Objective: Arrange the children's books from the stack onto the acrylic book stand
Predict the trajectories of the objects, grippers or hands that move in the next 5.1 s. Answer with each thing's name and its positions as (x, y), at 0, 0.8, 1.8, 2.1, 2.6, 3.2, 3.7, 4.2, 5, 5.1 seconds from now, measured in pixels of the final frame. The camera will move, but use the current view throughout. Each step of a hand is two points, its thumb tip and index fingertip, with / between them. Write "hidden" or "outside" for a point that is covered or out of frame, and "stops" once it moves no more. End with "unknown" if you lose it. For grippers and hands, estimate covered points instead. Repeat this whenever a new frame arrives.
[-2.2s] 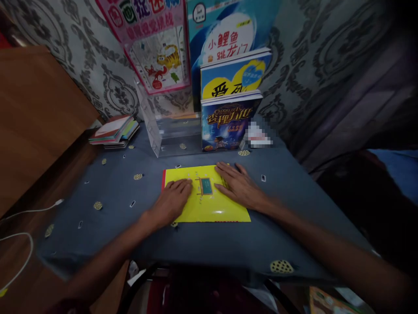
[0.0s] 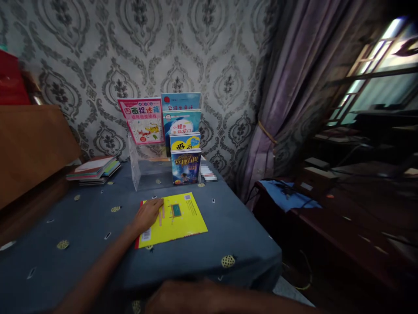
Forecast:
yellow math workbook: (171, 218) (171, 218) (171, 218) (171, 218) (175, 224) (174, 212) (177, 193) (169, 194) (173, 213) (176, 209)
left hand: (157, 208)/(166, 203) (157, 206)/(163, 199) (149, 208)/(158, 201) (159, 221)/(162, 214) (179, 250)/(178, 231) (167, 220)/(168, 227) (155, 193)/(150, 209) (151, 183)/(149, 187) (154, 201)/(157, 198) (154, 202)/(157, 198)
right hand: outside (163, 212)/(161, 202) (183, 205)/(179, 196) (183, 205)/(179, 197) (188, 213)/(187, 205) (197, 208)/(194, 213) (209, 192)/(196, 199) (185, 194)/(184, 202) (186, 211)/(197, 215) (187, 204)/(193, 210)

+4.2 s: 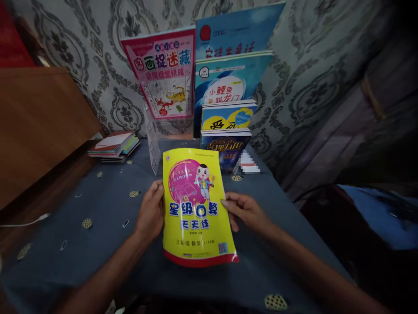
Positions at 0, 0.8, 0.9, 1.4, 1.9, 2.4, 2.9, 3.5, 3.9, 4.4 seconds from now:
yellow math workbook: (196, 205) (197, 219) (203, 210) stops
left hand: (169, 184)/(168, 184) (174, 194)/(177, 189) (174, 194)/(178, 189) (174, 194)/(178, 189) (175, 195)/(178, 190) (188, 193)/(194, 187) (208, 206)/(221, 202) (225, 277)/(234, 251) (227, 262)/(234, 239) (225, 250)/(233, 231)
right hand: (218, 203)/(214, 208) (215, 216)/(230, 224) (215, 205)/(224, 215) (184, 197)/(178, 190) (215, 189)/(206, 183) (219, 186)/(208, 180) (217, 189)/(208, 181) (217, 191)/(208, 183) (215, 192)/(208, 184) (215, 188)/(209, 180)

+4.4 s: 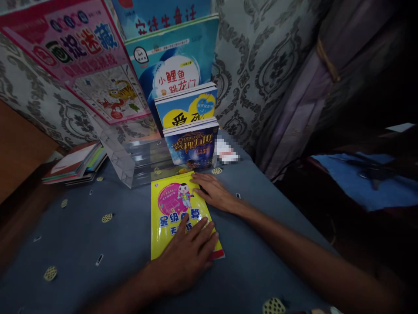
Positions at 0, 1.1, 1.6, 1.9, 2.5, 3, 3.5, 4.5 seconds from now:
yellow math workbook: (182, 216) (182, 216) (182, 216) (182, 216) (182, 216) (182, 216) (182, 216) (164, 230)
left hand: (213, 263)/(219, 236) (196, 259)/(222, 257) (200, 272)/(212, 257) (148, 290)/(167, 269) (137, 301)/(157, 275) (144, 293)/(157, 273) (139, 292)/(156, 275) (190, 234)/(189, 222)
right hand: (194, 189)/(188, 182) (192, 196)/(188, 184) (194, 220)/(183, 206) (193, 219)/(183, 205) (162, 259)/(144, 254) (154, 201)/(145, 196) (180, 200)/(174, 189) (197, 195)/(186, 191)

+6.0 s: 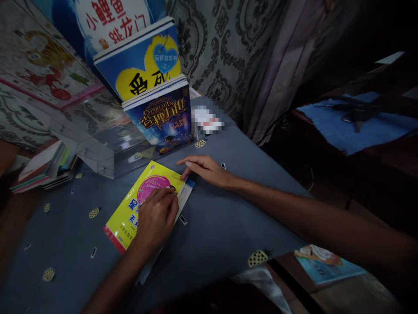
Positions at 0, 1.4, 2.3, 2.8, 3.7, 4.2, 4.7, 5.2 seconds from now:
yellow math workbook: (148, 210) (165, 198) (163, 199) stops
left hand: (174, 196)/(180, 199) (154, 192)/(150, 182) (195, 232)/(196, 220) (194, 231)/(196, 221) (182, 175)/(182, 160) (155, 185)/(154, 172) (135, 189)/(132, 177) (139, 195)/(142, 186)
right hand: (183, 163)/(174, 165) (175, 168)/(170, 167) (180, 186)/(170, 176) (191, 216)/(177, 192) (201, 227)/(179, 178) (201, 231)/(180, 189) stops

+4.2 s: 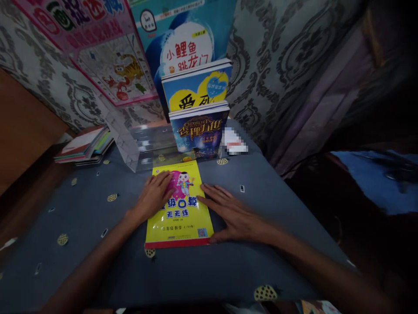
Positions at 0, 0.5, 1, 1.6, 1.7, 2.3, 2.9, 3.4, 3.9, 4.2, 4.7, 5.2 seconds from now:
yellow math workbook: (178, 201) (178, 201) (176, 202) (177, 202) (176, 202) (178, 204) (176, 203) (173, 201) (174, 177) (172, 234) (173, 231) (173, 231)
left hand: (173, 188)/(174, 175) (155, 186)/(153, 175) (158, 192)/(161, 185) (154, 191)/(159, 184) (154, 192)/(159, 183) (154, 191)/(160, 180) (153, 190)/(159, 180) (149, 191)/(157, 178) (137, 187)/(143, 181) (150, 229)/(158, 229) (155, 237)/(160, 235) (156, 236)/(162, 233)
right hand: (209, 244)/(195, 197) (208, 243)/(193, 197) (210, 243)/(194, 198) (201, 222)/(190, 190) (195, 209)/(189, 183) (196, 187)/(190, 185) (201, 188)/(191, 183) (200, 187)/(191, 183) (199, 168)/(189, 166) (202, 226)/(188, 224) (183, 221)/(172, 216) (159, 207)/(158, 189)

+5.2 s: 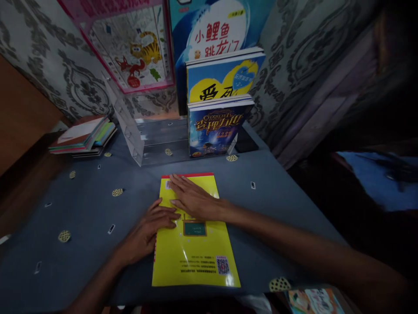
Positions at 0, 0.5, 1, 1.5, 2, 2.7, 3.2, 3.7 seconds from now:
yellow math workbook: (193, 227) (193, 227) (193, 227) (193, 227) (193, 227) (195, 224) (197, 189) (177, 169)
left hand: (171, 232)/(177, 230) (169, 232)/(177, 228) (168, 232)/(175, 229) (169, 233)/(174, 230) (166, 234)/(174, 231) (169, 224)/(175, 215) (153, 187)/(160, 170) (137, 179)/(145, 156)
right hand: (170, 203)/(167, 184) (210, 193)/(204, 175) (224, 245)/(206, 218) outside/(212, 286) outside/(172, 284) unknown

